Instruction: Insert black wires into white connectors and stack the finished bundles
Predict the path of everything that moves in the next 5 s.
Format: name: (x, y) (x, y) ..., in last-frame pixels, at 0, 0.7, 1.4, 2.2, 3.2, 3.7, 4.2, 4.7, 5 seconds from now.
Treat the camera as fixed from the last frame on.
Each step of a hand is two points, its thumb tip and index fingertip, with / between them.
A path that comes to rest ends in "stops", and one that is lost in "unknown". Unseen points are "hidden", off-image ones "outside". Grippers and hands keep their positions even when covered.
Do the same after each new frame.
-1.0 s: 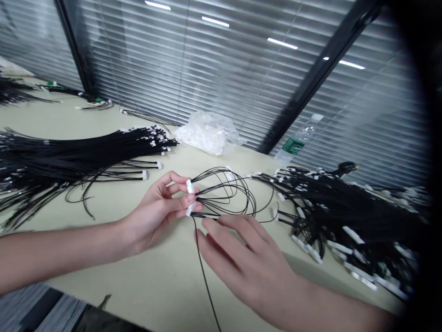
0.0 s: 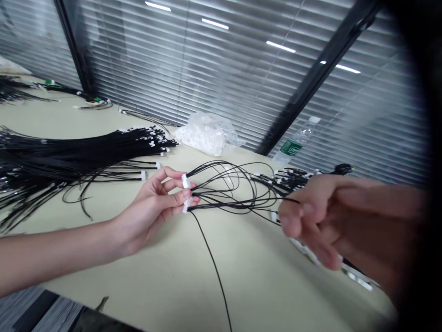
looped black wire harness with white connectors: (221, 188) (217, 186) (228, 190) (217, 206) (204, 187) (208, 186) (220, 196) (216, 208) (215, 210)
left hand: (192, 193)/(185, 179) (185, 189)/(178, 173) (191, 197)/(188, 180) (197, 213)/(190, 199) (187, 193)/(177, 186) (187, 191)/(180, 181) (193, 198)/(186, 185) (199, 206)/(192, 193) (199, 209)/(192, 195)

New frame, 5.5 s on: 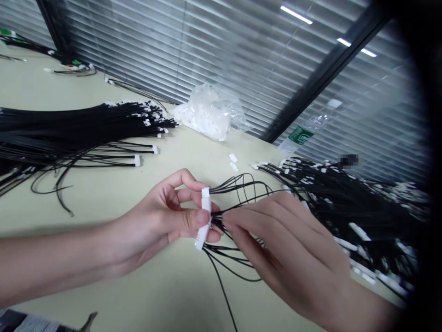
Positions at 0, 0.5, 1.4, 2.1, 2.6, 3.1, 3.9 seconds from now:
looped black wire harness with white connectors: (229, 219) (225, 214) (210, 178) (189, 178) (194, 237) (202, 253) (201, 256)
left hand: (212, 216)/(202, 199) (209, 211)/(197, 197) (186, 167)/(185, 156) (170, 150)/(171, 145) (199, 197)/(202, 183) (202, 212)/(210, 202) (207, 214)/(215, 204)
right hand: (235, 231)/(226, 226) (230, 221)/(223, 221) (231, 243)/(205, 252) (365, 129)/(351, 115) (230, 229)/(216, 223) unknown

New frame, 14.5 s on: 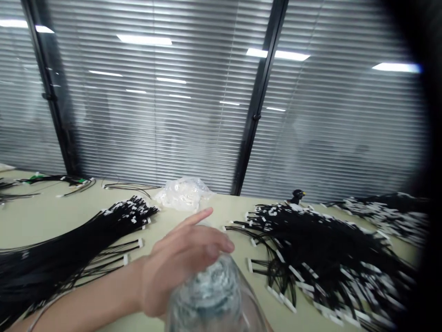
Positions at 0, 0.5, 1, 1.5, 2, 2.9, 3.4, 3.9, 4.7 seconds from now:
clear water bottle with green label: (211, 295) (191, 277) (191, 279) (192, 283) (191, 285) (192, 287) (194, 291) (177, 297) (207, 285)
white and green bottle cap: hidden (224, 267) (199, 231) (200, 235) (201, 234) (202, 235) (209, 235) (215, 246) (223, 231)
left hand: (198, 250)/(226, 252) (195, 294)/(198, 264) (203, 310)/(196, 250) (201, 311)/(193, 251) (201, 307)/(195, 254) (201, 309)/(194, 254) (195, 331)/(209, 267) (155, 331)/(207, 283) outside/(205, 263)

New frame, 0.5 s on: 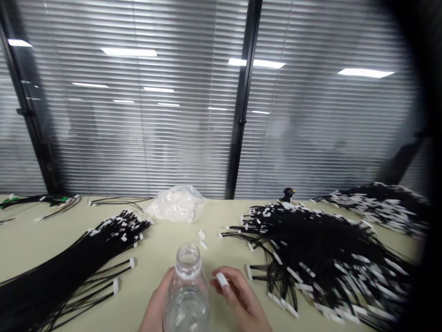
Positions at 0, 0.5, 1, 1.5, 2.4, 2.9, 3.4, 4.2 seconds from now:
clear water bottle with green label: (187, 297) (187, 300) (188, 304) (187, 307) (188, 309) (191, 314) (172, 324) (204, 305)
white and green bottle cap: (222, 279) (190, 248) (191, 253) (191, 252) (193, 252) (201, 251) (207, 263) (218, 242)
left hand: (193, 317)/(194, 281) outside/(191, 266) outside/(188, 267) (200, 331)/(190, 270) outside/(189, 270) outside/(206, 283) outside/(205, 301) outside/(202, 279)
right hand: (228, 284)/(219, 275) (193, 261)/(183, 237) (185, 269)/(178, 251) (192, 266)/(186, 255) (183, 277)/(191, 250) (180, 268)/(194, 258) (215, 266)/(193, 260) (195, 275)/(192, 253)

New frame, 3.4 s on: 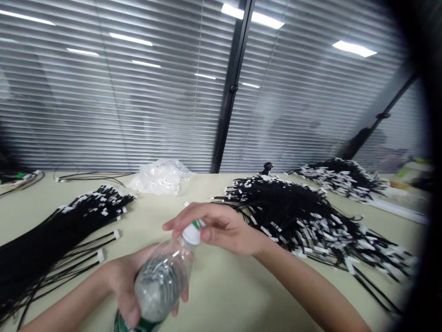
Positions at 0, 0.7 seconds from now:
clear water bottle with green label: (159, 284) (190, 265)
white and green bottle cap: (193, 231) (203, 210)
left hand: (135, 326)/(190, 261) (178, 311)/(187, 243)
right hand: (202, 234)/(177, 230) (181, 242)/(177, 223)

